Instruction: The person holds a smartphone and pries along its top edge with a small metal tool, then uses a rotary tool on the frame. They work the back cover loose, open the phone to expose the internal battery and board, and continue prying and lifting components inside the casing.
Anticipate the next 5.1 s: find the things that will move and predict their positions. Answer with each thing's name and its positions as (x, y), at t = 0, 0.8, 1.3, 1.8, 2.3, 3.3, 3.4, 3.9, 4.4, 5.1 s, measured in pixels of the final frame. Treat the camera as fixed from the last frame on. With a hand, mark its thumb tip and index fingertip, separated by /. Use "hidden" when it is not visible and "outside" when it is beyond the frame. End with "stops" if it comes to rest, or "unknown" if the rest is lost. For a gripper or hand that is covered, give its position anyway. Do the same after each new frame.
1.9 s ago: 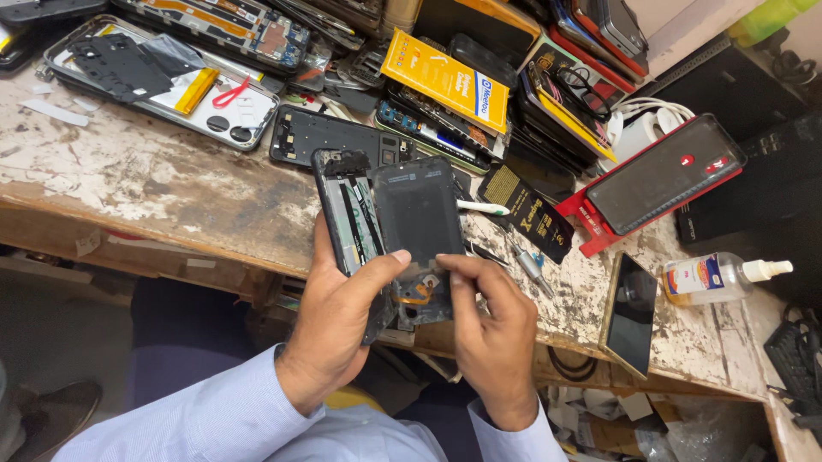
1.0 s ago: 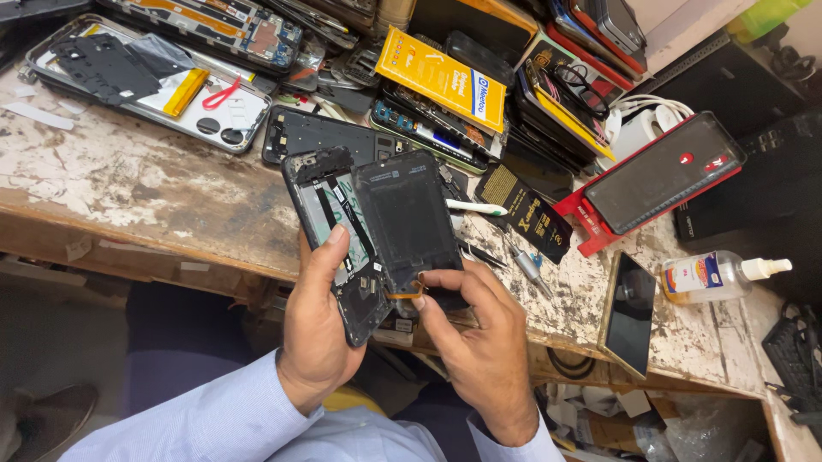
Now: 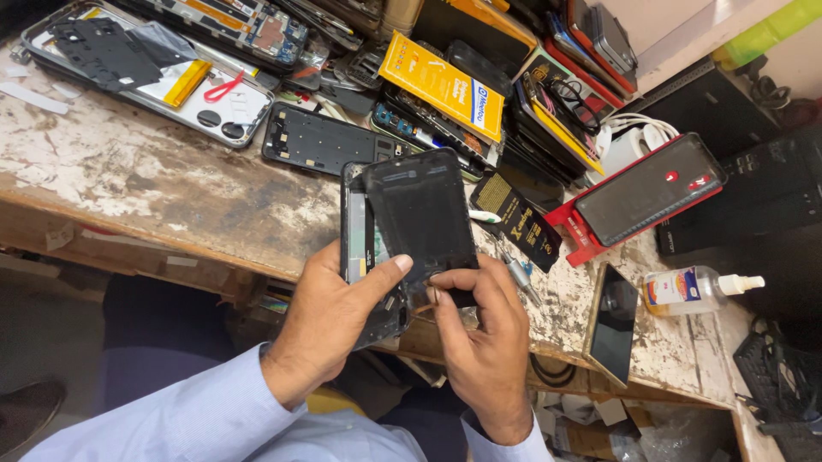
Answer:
opened black smartphone body: (363, 250) (363, 250) (354, 249) (346, 263) (352, 264) (351, 248) (345, 251) (347, 251) (358, 307) (342, 315)
black back cover with white label: (421, 225) (416, 218) (406, 213) (401, 221) (405, 226) (407, 249) (397, 253) (360, 288) (337, 348) (322, 356)
small black plastic inner plate: hidden hidden (334, 186) (318, 208) (332, 213) (328, 170) (323, 167) (336, 161) (388, 239) (382, 255)
left hand: (401, 263)/(407, 251) (404, 262)/(412, 255) (395, 259)/(401, 254) (396, 272)/(402, 258) (399, 276)/(404, 264) (328, 239)/(367, 214) (316, 238)/(366, 213) (352, 245)/(403, 232) (342, 277)/(393, 309) (350, 315)/(375, 305)
right hand: (437, 295)/(440, 285) (433, 280)/(442, 275) (426, 285)/(450, 264) (426, 282)/(434, 283) (427, 279)/(434, 278) (434, 323)/(439, 326) (402, 335)/(400, 335) (357, 362)/(375, 354) (438, 292)/(471, 240) (398, 281)/(410, 255)

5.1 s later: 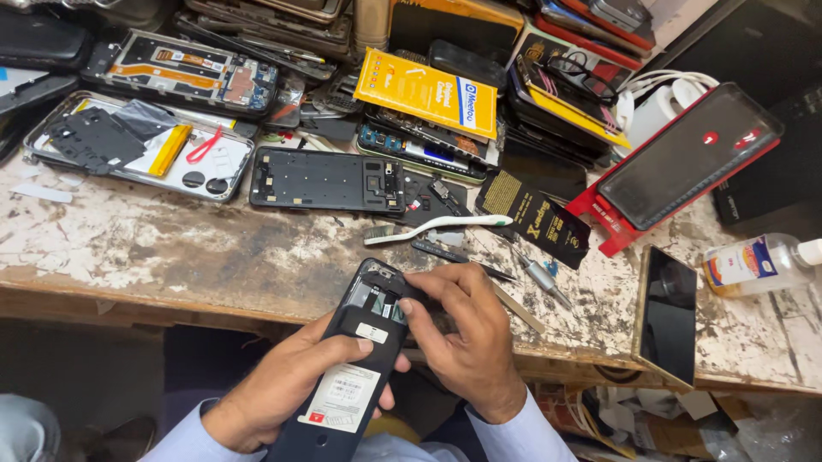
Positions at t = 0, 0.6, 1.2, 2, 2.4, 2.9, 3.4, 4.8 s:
opened black smartphone body: (356, 344) (357, 340) (361, 342) (357, 345) (365, 347) (369, 349) (367, 350) (364, 400)
black back cover with white label: (340, 389) (341, 388) (345, 388) (340, 394) (349, 394) (354, 399) (352, 400) (347, 441)
small black plastic inner plate: (385, 278) (388, 276) (389, 275) (389, 281) (398, 280) (400, 284) (399, 285) (407, 342)
left hand: (362, 344)/(390, 328) (362, 342)/(392, 325) (367, 342)/(396, 318) (362, 350)/(393, 329) (372, 347)/(401, 330) (375, 350)/(402, 331) (373, 354)/(401, 332) (362, 410)/(408, 390)
right hand: (403, 304)/(411, 276) (399, 304)/(413, 278) (408, 295)/(421, 271) (409, 307)/(420, 277) (416, 304)/(427, 277) (414, 307)/(425, 281) (417, 305)/(427, 282) (418, 378)/(454, 360)

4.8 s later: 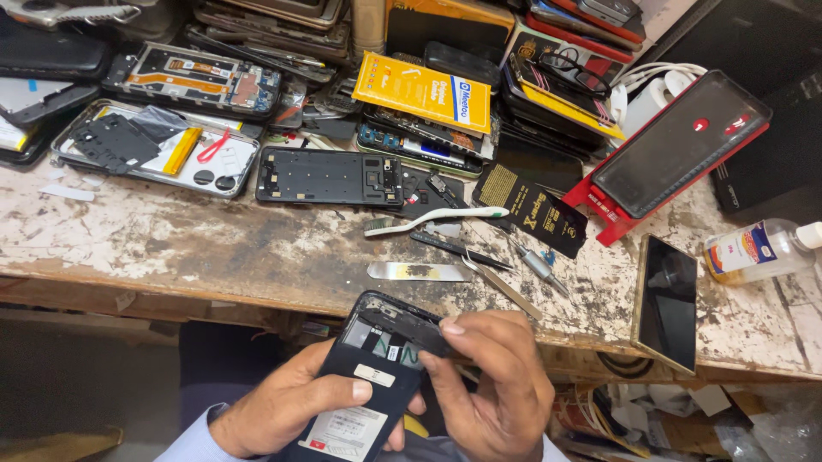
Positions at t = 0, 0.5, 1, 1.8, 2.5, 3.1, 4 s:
opened black smartphone body: (366, 382) (369, 393) (362, 389) (373, 371) (379, 371) stops
black back cover with white label: (349, 421) (353, 426) (347, 427) (357, 416) (362, 416) (365, 419) (369, 419)
small black plastic inner plate: (405, 325) (410, 346) (404, 335) (415, 310) (418, 314) (422, 321) (420, 314)
left hand: (363, 392)/(409, 374) (365, 404)/(406, 380) (360, 399)/(412, 388) (376, 379)/(411, 346) (384, 378)/(415, 351) (382, 386)/(414, 360) (388, 379)/(419, 353)
right hand: (416, 360)/(448, 339) (412, 378)/(464, 393) (410, 365)/(444, 373) (432, 329)/(448, 299) (436, 333)/(452, 307) (443, 342)/(459, 310) (435, 332)/(454, 304)

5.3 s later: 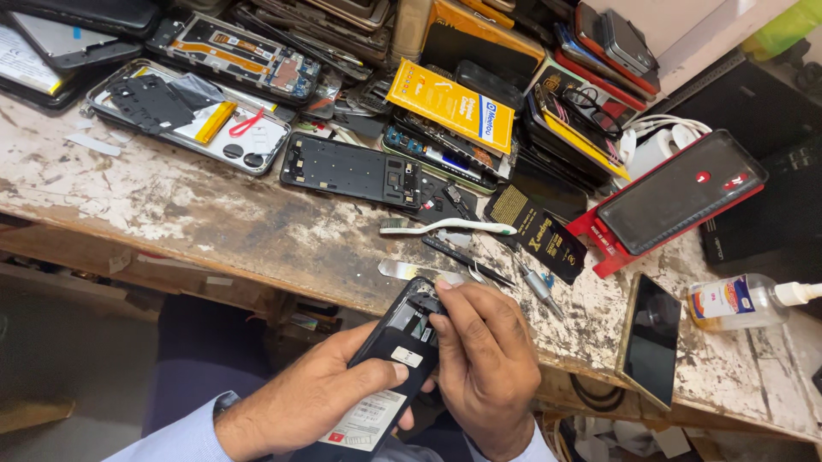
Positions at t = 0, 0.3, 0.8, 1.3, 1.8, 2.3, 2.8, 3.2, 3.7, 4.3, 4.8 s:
opened black smartphone body: (387, 366) (387, 364) (384, 366) (383, 368) (382, 367) (357, 398) (354, 404) (354, 404) (358, 401) (365, 396) (364, 396)
black back cover with white label: (366, 412) (367, 410) (364, 411) (362, 414) (363, 410) (345, 432) (343, 438) (343, 439) (347, 434) stops
small black plastic inner plate: (428, 303) (425, 301) (424, 302) (423, 306) (424, 310) (396, 337) (389, 343) (386, 347) (386, 344) (393, 340) (395, 339)
left hand: (397, 372)/(424, 355) (395, 372)/(421, 354) (394, 371)/(420, 355) (388, 375)/(417, 353) (382, 376)/(414, 350) (347, 407)/(378, 378) (343, 409)/(376, 387) (344, 409)/(377, 387) (344, 409)/(382, 380) (355, 405)/(389, 378) (355, 402)/(389, 380)
right hand: (431, 313)/(443, 284) (434, 313)/(442, 285) (431, 315)/(439, 285) (429, 321)/(437, 291) (427, 329)/(460, 305) (407, 353)/(441, 336) (393, 360)/(426, 351) (391, 366)/(424, 355) (388, 366)/(423, 352) (398, 361)/(434, 350) (396, 362)/(434, 346)

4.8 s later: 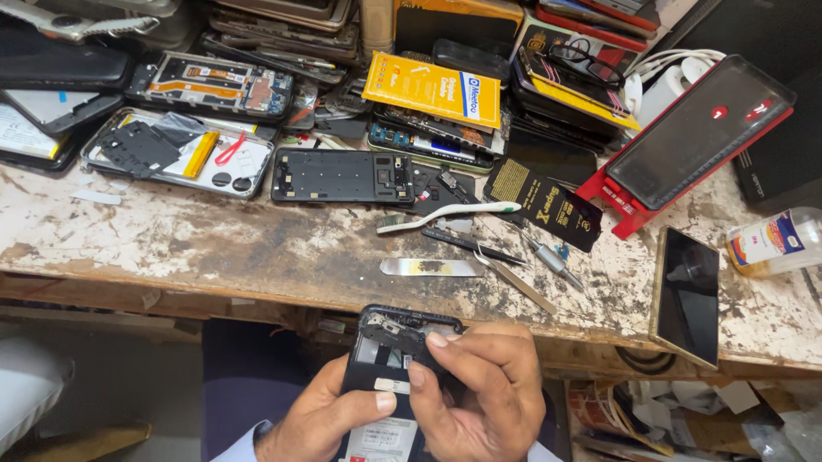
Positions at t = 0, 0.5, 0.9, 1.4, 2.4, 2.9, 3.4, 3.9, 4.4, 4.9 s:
opened black smartphone body: (389, 393) (390, 367) (390, 365) (393, 368) (400, 367) (403, 374) (401, 382) (406, 378) (406, 368) (404, 371)
black back cover with white label: (381, 432) (381, 415) (381, 412) (384, 415) (390, 413) (392, 419) (391, 426) (394, 422) (394, 413) (391, 408)
small black plastic inner plate: (399, 336) (402, 308) (402, 305) (405, 308) (415, 309) (421, 316) (419, 326) (426, 319) (430, 301) (423, 308)
left hand: (380, 400)/(412, 374) (383, 371)/(417, 345) (385, 366)/(418, 342) (388, 371)/(419, 348) (397, 373)/(423, 349) (400, 379)/(426, 358) (396, 392)/(418, 364) (402, 385)/(432, 365) (403, 377)/(434, 346) (398, 381)/(430, 356)
right hand: (406, 358)/(438, 338) (413, 333)/(427, 312) (415, 330)/(429, 310) (416, 333)/(432, 310) (433, 331)/(451, 307) (432, 338)/(453, 316) (427, 349)/(451, 331) (437, 340)/(460, 317) (449, 329)/(463, 299) (454, 327)/(443, 306)

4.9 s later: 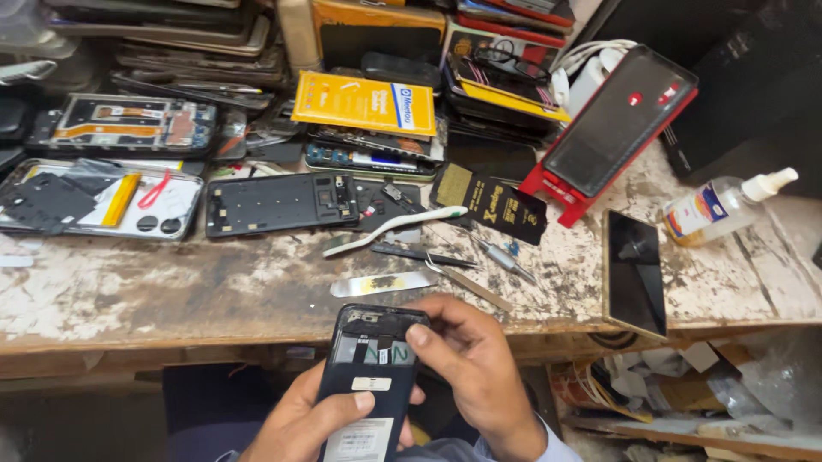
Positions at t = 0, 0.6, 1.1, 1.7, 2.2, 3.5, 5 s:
opened black smartphone body: (367, 391) (373, 392) (371, 387) (374, 385) (294, 251) (297, 251) (279, 234)
black back cover with white label: (360, 431) (363, 440) (362, 437) (364, 434) (299, 301) (301, 304) (316, 264)
small black plastic inner plate: (380, 323) (383, 324) (386, 317) (389, 314) (284, 171) (292, 176) (231, 176)
left hand: (363, 403)/(395, 370) (368, 402)/(394, 371) (369, 394)/(395, 365) (370, 390)/(400, 367) (284, 238)/(328, 221) (281, 238)/(337, 235) (205, 238)/(306, 197)
right hand: (412, 339)/(400, 319) (404, 330)/(395, 317) (392, 324)/(382, 303) (394, 320)/(392, 298) (433, 262)/(426, 252) (429, 272)/(422, 269) (348, 353)/(361, 272)

